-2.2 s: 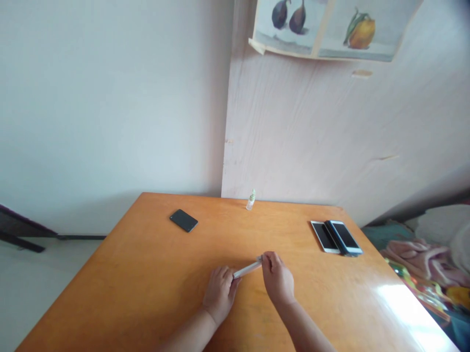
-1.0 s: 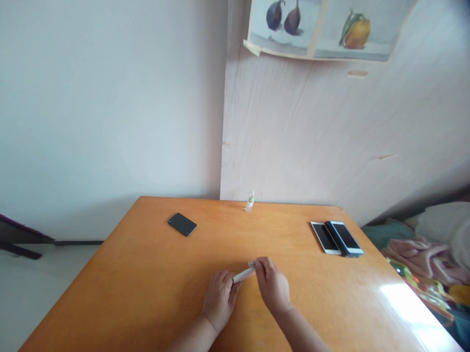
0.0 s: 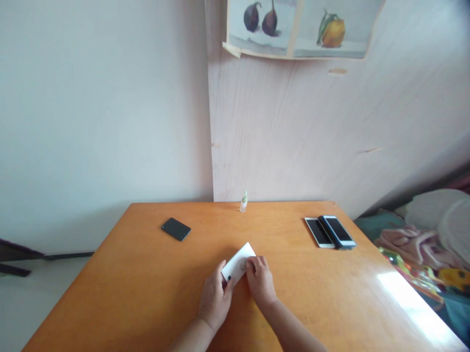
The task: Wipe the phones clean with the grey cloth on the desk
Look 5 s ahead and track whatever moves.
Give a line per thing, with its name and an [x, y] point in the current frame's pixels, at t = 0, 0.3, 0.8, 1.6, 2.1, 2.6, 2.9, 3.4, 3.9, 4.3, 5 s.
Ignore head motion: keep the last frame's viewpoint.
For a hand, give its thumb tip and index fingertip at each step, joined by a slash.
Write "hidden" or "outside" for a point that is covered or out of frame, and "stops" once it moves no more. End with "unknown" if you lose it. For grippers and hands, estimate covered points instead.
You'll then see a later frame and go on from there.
small grey cloth: [244, 265] [236, 271] [239, 276] [245, 263] [233, 271] [229, 271] [232, 263] [231, 275] [243, 267] [243, 270] [231, 276]
left hand: [230, 279]/[224, 263] [233, 283]/[224, 262] [230, 281]/[227, 261] [229, 290]/[230, 270] [230, 290]/[230, 270] [229, 288]/[225, 265] [229, 288]/[224, 263] [227, 289]/[227, 266] [230, 290]/[230, 270] [231, 289]/[230, 271] [227, 289]/[227, 268]
right hand: [251, 265]/[247, 264] [243, 275]/[235, 270] [245, 280]/[238, 277] [247, 278]/[241, 265] [236, 285]/[232, 269] [230, 282]/[225, 267] [233, 276]/[229, 262] [233, 286]/[229, 270] [245, 286]/[241, 269] [244, 289]/[240, 273] [229, 294]/[222, 280]

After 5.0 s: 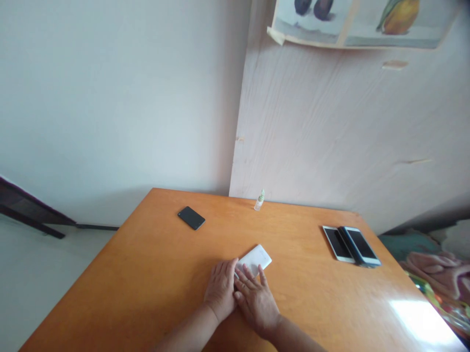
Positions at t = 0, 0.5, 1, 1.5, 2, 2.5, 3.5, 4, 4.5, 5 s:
white smartphone: [253, 262] [250, 264] [250, 264] [250, 263] [250, 262] [251, 263] [258, 270] [260, 270] [257, 272] [257, 273]
small grey cloth: [241, 271] [244, 252] [258, 254] [262, 257] [262, 260] [255, 274] [265, 297] [280, 284] [266, 267] [273, 262]
left hand: [235, 282]/[238, 262] [238, 282]/[237, 260] [239, 284]/[241, 267] [236, 280]/[239, 265] [238, 277]/[239, 262] [239, 279]/[239, 264] [258, 287]/[247, 260] [253, 291]/[256, 262] [252, 296]/[246, 268] [248, 295]/[248, 272]
right hand: [238, 288]/[232, 273] [246, 265]/[242, 252] [257, 271]/[255, 256] [257, 274]/[254, 259] [258, 276]/[258, 261] [259, 296]/[252, 277] [267, 267]/[264, 273] [282, 278]/[278, 277] [272, 275]/[263, 265] [261, 282]/[260, 266]

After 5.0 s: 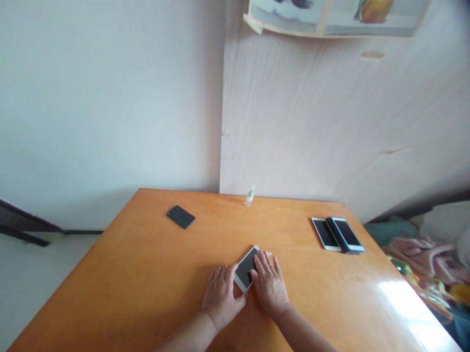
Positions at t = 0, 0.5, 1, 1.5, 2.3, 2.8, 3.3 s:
small grey cloth: [263, 256] [251, 263] [245, 262] [245, 262] [245, 265] [252, 265] [252, 266]
right hand: [252, 277]/[251, 261] [244, 283]/[242, 266] [237, 280]/[234, 265] [239, 283]/[234, 268] [238, 285]/[232, 269] [246, 286]/[242, 270] [244, 287]/[241, 272]

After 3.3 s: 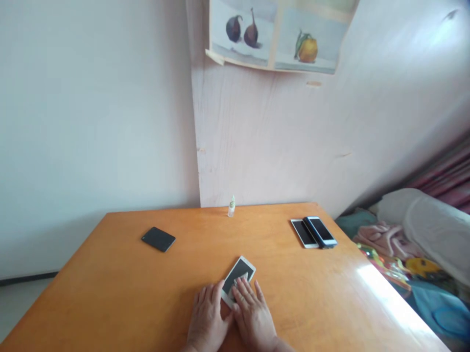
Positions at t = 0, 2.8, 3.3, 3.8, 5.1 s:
white smartphone: [237, 281] [304, 230] stops
black smartphone with grey back: [159, 240] [159, 240] [159, 240] [157, 238] [240, 283]
small grey cloth: [242, 280] [247, 297] [247, 297] [247, 297] [259, 295]
right hand: [234, 306]/[230, 289] [311, 241]/[311, 245] [293, 256]/[292, 258] [285, 261]/[285, 261] [266, 293]/[264, 296]

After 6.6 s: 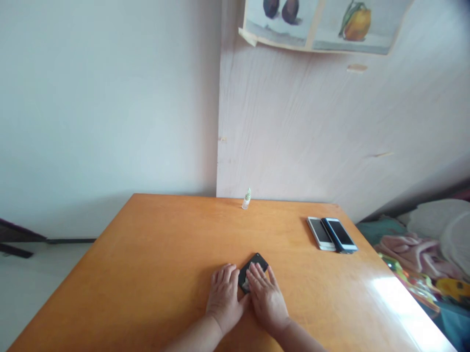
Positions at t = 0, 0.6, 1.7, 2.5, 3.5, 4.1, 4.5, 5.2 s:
small grey cloth: [248, 282] [254, 264] [244, 278] [260, 259] [246, 262] hidden hidden [244, 252]
right hand: [256, 285]/[247, 270] [255, 271]/[248, 258] [250, 281]/[242, 267] [269, 260]/[264, 261] [254, 265]/[253, 267] [243, 263]/[241, 266] [242, 269]/[239, 273] [251, 253]/[249, 257]

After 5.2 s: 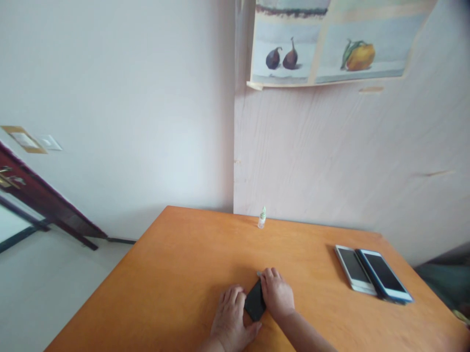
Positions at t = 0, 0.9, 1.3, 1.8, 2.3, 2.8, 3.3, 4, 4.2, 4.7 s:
black smartphone with grey back: [257, 299] [254, 292] [256, 286] [253, 288] [255, 287] [254, 287] [254, 292] stops
small grey cloth: [259, 275] [262, 282] [251, 284] [260, 275] [266, 269] [260, 272] [255, 270] [254, 294] [264, 276] [259, 275]
left hand: [256, 326]/[249, 299] [249, 307]/[251, 299] [245, 304]/[246, 300] [244, 302]/[246, 298] [245, 302]/[246, 299] [244, 302]/[245, 296] [250, 306]/[247, 290] [249, 314]/[247, 292] stops
right hand: [264, 277]/[262, 281] [264, 277]/[261, 279] [255, 282]/[251, 284] [261, 273]/[257, 276] [268, 268]/[265, 271] [263, 269]/[260, 273] [260, 266]/[258, 270] [262, 311]/[251, 296] [269, 293]/[260, 277] [263, 294]/[254, 284]

